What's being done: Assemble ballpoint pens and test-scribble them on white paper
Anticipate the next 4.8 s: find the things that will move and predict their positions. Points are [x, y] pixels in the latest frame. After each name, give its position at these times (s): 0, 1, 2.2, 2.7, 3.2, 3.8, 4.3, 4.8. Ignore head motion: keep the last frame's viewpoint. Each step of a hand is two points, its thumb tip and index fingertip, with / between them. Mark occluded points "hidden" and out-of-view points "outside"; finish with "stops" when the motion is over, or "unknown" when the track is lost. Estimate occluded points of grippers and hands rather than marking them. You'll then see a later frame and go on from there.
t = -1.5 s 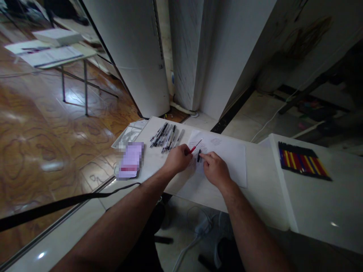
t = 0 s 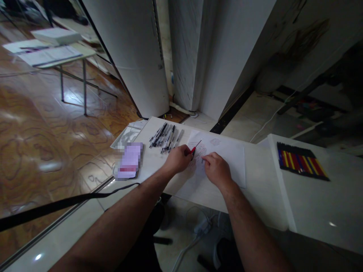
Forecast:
red pen barrel with refill: [193, 150] [194, 151] [196, 150] [199, 153] [199, 155] stops
right hand: [207, 161]/[201, 158] [209, 162]/[208, 160] [211, 160]/[208, 158] [214, 151]/[214, 148] [222, 148]/[223, 146] stops

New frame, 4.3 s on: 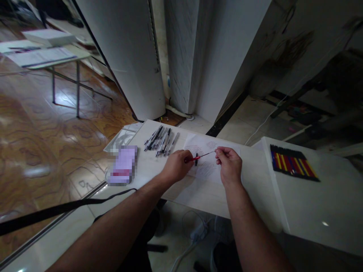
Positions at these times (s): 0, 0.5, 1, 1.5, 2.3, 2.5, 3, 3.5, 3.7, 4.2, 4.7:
red pen barrel with refill: [196, 159] [196, 158] [196, 159] [196, 159] [196, 160] [196, 160] [197, 159] [197, 159] [197, 159] [196, 157] [189, 149]
left hand: [192, 163]/[192, 162] [192, 163]/[192, 161] [192, 162]/[192, 162] [192, 163]/[192, 161] [193, 163]/[192, 162] [193, 163]/[192, 162] [195, 163]/[195, 163] [196, 163]/[197, 163] [196, 163]/[196, 162] [195, 161]/[196, 162] [189, 155]/[187, 155]
right hand: [217, 150]/[219, 148] [216, 150]/[217, 148] [213, 151]/[214, 149] [210, 154]/[212, 149] [209, 154]/[212, 149] [210, 154]/[212, 149] [210, 154]/[212, 149] [211, 153]/[213, 148] [211, 153]/[213, 148] [211, 153]/[213, 147] [203, 160]/[199, 158]

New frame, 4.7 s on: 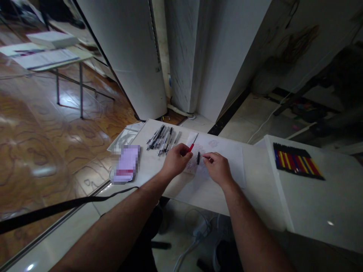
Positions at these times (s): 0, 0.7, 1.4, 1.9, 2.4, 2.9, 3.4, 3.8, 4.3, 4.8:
red pen barrel with refill: [191, 147] [192, 148] [195, 151] [200, 156] stops
black pen grip section: [199, 158] [207, 156] [211, 151] [213, 151] [211, 151] [211, 151] [224, 149] [226, 148] [224, 148] [212, 151]
left hand: [191, 153]/[189, 154] [192, 155]/[189, 155] [196, 158]/[194, 157] [199, 162]/[199, 161] [199, 163]/[200, 162] [199, 163]/[200, 162] [196, 159]/[198, 157] stops
right hand: [205, 159]/[201, 156] [207, 159]/[207, 156] [209, 156]/[208, 153] [209, 153]/[209, 151] [206, 154]/[207, 153] [206, 154]/[207, 153] [221, 149]/[224, 147] [224, 148]/[227, 146] [222, 148]/[224, 147] [209, 153]/[211, 151]

